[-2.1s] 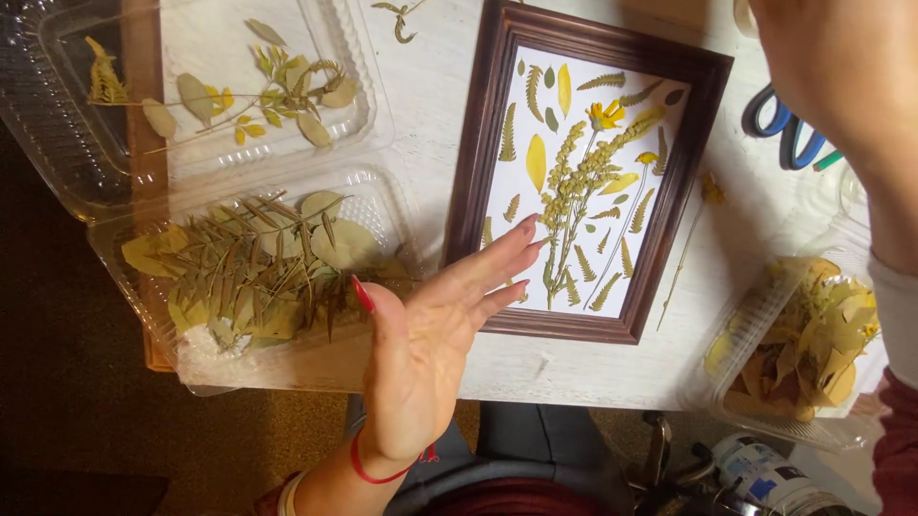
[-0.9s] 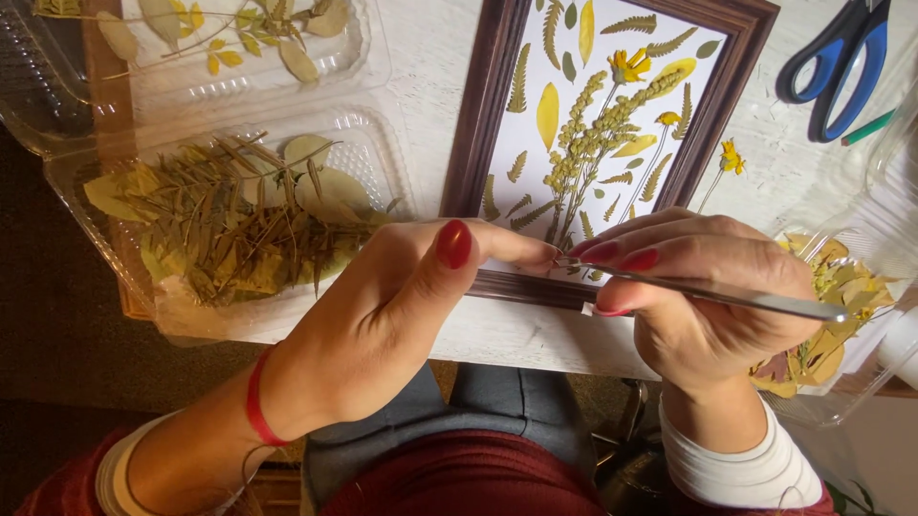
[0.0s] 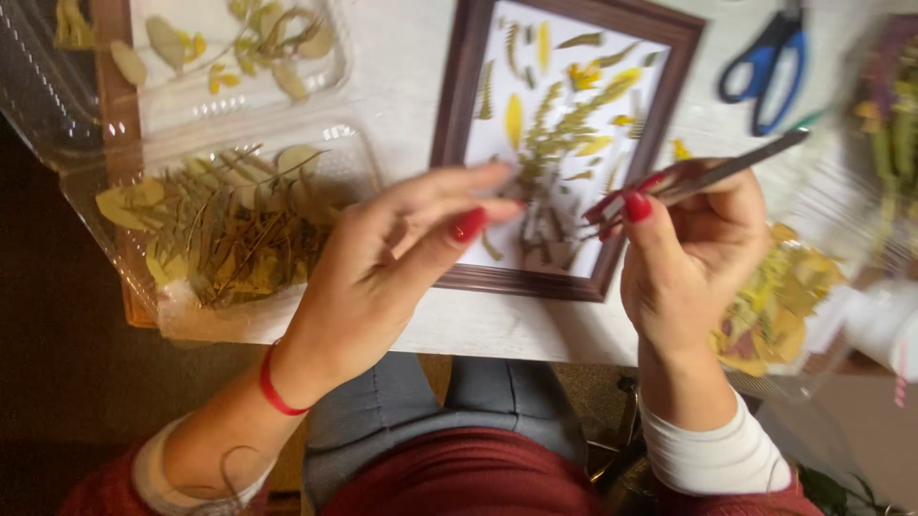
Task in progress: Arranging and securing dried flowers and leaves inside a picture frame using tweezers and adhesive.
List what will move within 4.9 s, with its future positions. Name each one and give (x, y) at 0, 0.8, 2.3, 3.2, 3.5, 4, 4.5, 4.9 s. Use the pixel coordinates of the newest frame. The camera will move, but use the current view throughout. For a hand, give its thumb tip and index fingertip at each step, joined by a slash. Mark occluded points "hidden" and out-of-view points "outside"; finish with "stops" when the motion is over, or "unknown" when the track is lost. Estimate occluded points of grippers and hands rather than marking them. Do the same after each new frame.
metal curved-tip tweezers: (700, 181) outside outside outside outside outside outside (845, 275)
left hand: (465, 221)/(501, 178) outside (782, 272)/(798, 227) (857, 375)/(751, 302) (841, 371)/(740, 298) (793, 349)/(716, 315) (660, 274)/(677, 281) (628, 265)/(650, 274)
right hand: (650, 203)/(674, 193) (916, 186)/outside outside (826, 291)/(837, 248) (802, 314)/(821, 263) (791, 279)/(764, 259) (822, 317)/(783, 261) (727, 309)/(730, 259)

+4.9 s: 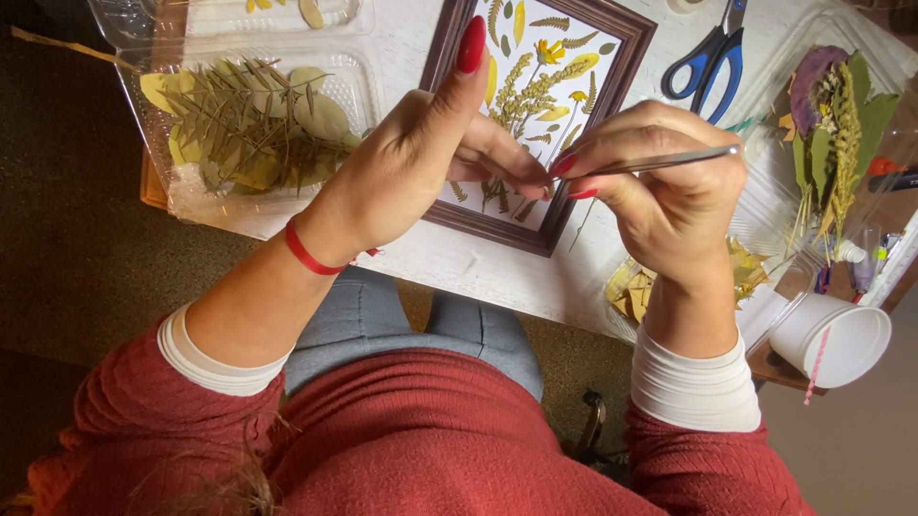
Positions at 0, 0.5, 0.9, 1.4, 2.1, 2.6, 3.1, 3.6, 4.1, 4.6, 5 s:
metal curved-tip tweezers: (645, 163) (617, 125) (598, 83) (558, 68) (534, 62) (513, 55) (509, 52) (508, 49) (509, 52) stops
left hand: (458, 63)/(534, 169) (446, 62)/(521, 179) (402, 81)/(414, 36) (436, 85)/(465, 29) (441, 44)/(459, 18) (443, 64)/(469, 16) (438, 54)/(468, 12) (437, 47)/(457, 15) (435, 51)/(459, 12) (433, 54)/(457, 25) (437, 53)/(457, 27)
right hand: (570, 182)/(583, 155) (564, 160)/(569, 167) (572, 106)/(578, 97) (528, 83)/(532, 79) (509, 74)/(507, 77) (486, 64)/(495, 59) (475, 54)/(479, 64) (473, 51)/(474, 61) (480, 54)/(477, 63) (477, 59)/(480, 65) (474, 64)/(474, 66)

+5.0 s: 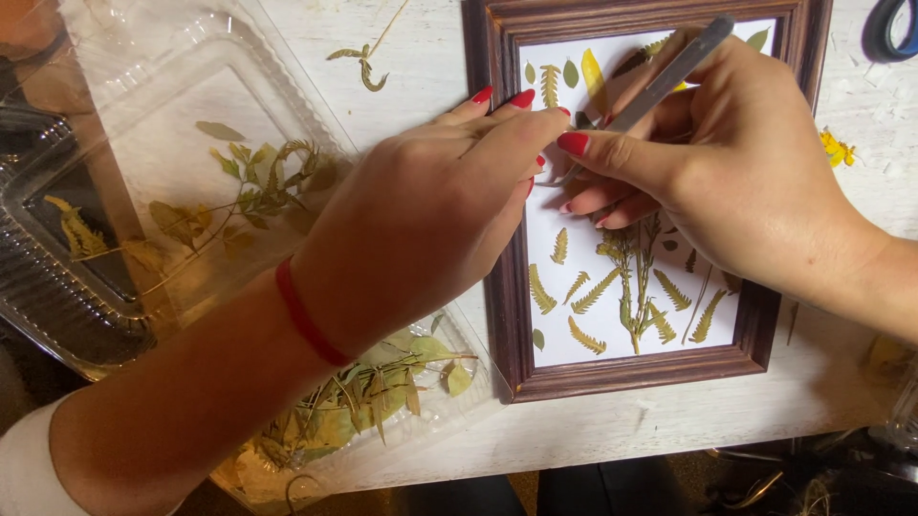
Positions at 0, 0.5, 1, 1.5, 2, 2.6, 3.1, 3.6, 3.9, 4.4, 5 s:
metal curved-tip tweezers: (643, 103) (647, 102) (639, 101) (641, 103) (639, 104) (637, 103) (637, 107) (660, 116) (702, 139) (714, 159) (789, 172)
small dried fern leaflet: hidden hidden (534, 165) (537, 162) (534, 156) (534, 155) (535, 156) (518, 123) stops
left hand: (530, 167)/(552, 120) (535, 171)/(550, 128) (537, 264)/(514, 232) (543, 283)/(528, 201) (541, 272)/(530, 189) (541, 268)/(527, 191) (551, 288)/(515, 190) (540, 299)/(500, 201) (545, 305)/(521, 199) (548, 325)/(531, 242) (587, 395)/(545, 249)
right hand: (585, 141)/(581, 138) (588, 138)/(593, 138) (589, 135)/(589, 135) (587, 139)/(592, 142) (589, 138)/(590, 142) (589, 136)/(596, 128) (592, 140)/(595, 140) (603, 145)/(630, 140) (637, 175)/(661, 176) (655, 198)/(671, 192) (720, 209)/(736, 201)

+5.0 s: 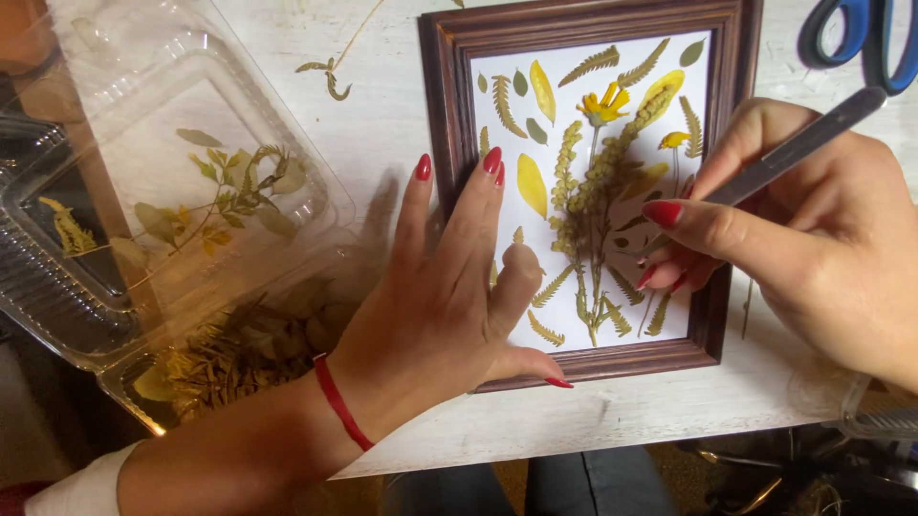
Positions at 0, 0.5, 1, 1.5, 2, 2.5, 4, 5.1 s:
metal curved-tip tweezers: (753, 176) (847, 266) (726, 407) (704, 392) (700, 400) (705, 407) (628, 379) (679, 500)
left hand: (563, 393)/(514, 252) (563, 369)/(510, 256) (556, 357)/(498, 262) (560, 353)/(497, 255) (575, 344)/(507, 223) (564, 325)/(516, 182) (571, 400)/(522, 301) outside
right hand: (689, 213)/(705, 205) (766, 286)/(775, 285) (683, 392)/(701, 389) (657, 372)/(688, 361) (652, 372)/(683, 367) (653, 381)/(688, 375) (561, 371)/(575, 315) (621, 454)/(649, 411)

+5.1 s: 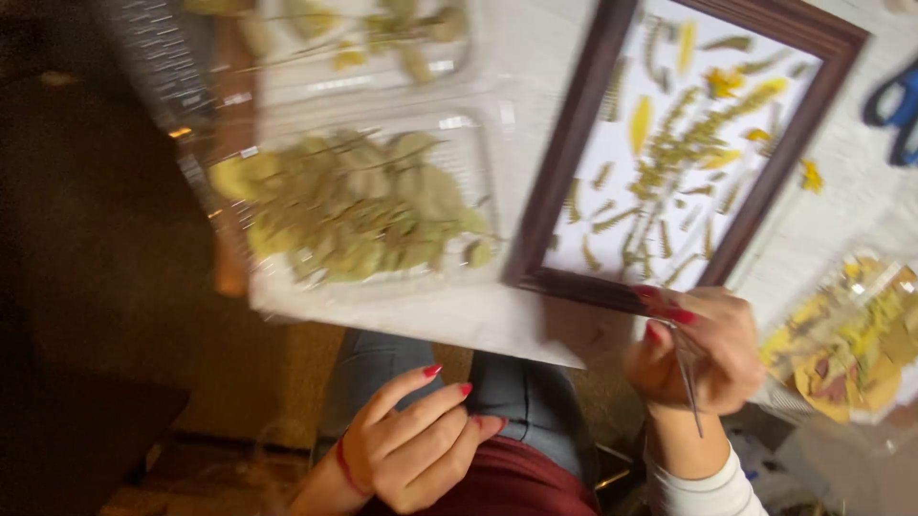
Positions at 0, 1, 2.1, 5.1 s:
metal curved-tip tweezers: (687, 373) (694, 149) (639, 181) (800, 323)
left hand: (496, 417)/(474, 425) (324, 295)/(309, 290) (256, 180)/(236, 178) outside
right hand: (651, 332)/(674, 308) (672, 115)/(644, 131) (603, 176)/(606, 176) (772, 314)/(774, 297)

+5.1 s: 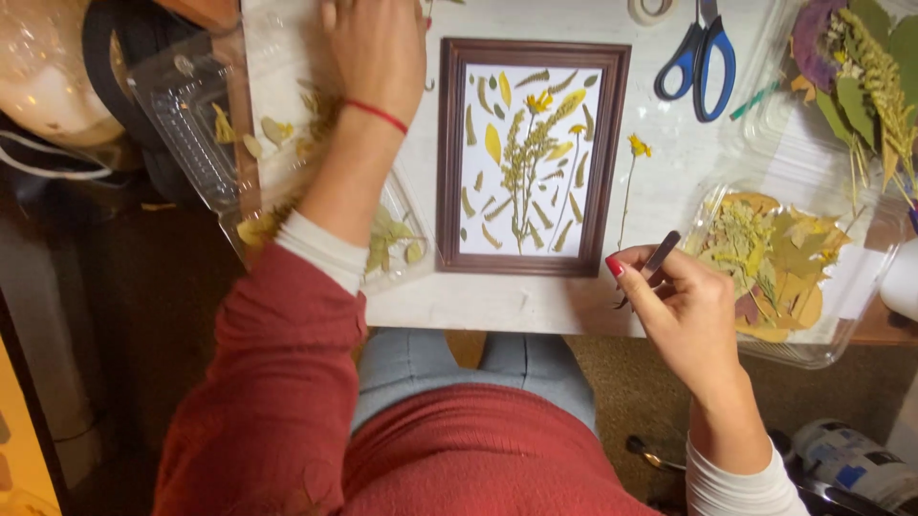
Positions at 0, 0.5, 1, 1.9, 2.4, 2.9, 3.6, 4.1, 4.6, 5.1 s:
metal curved-tip tweezers: (648, 268) (650, 211) (667, 214) (661, 216) (609, 85) (591, 233) (624, 293) (722, 201) (621, 236) (587, 241)
large dried fern frond with curled stem: hidden outside outside outside (475, 11) (518, 128) (568, 150) (578, 205) (535, 245) (469, 252)
left hand: (420, 4)/(411, 6) outside outside (467, 21)/(462, 4) outside outside (575, 224)/(583, 203) (558, 253)/(569, 243) (525, 287)/(534, 285) (469, 292)/(480, 290)
right hand: (623, 265)/(627, 253) (624, 215)/(623, 211) (641, 214)/(639, 214) (635, 218)/(627, 219) (573, 105)/(551, 84) (536, 237)/(554, 250) (569, 285)/(567, 282) (672, 234)/(710, 213) (590, 271)/(618, 248) (561, 258)/(581, 251)

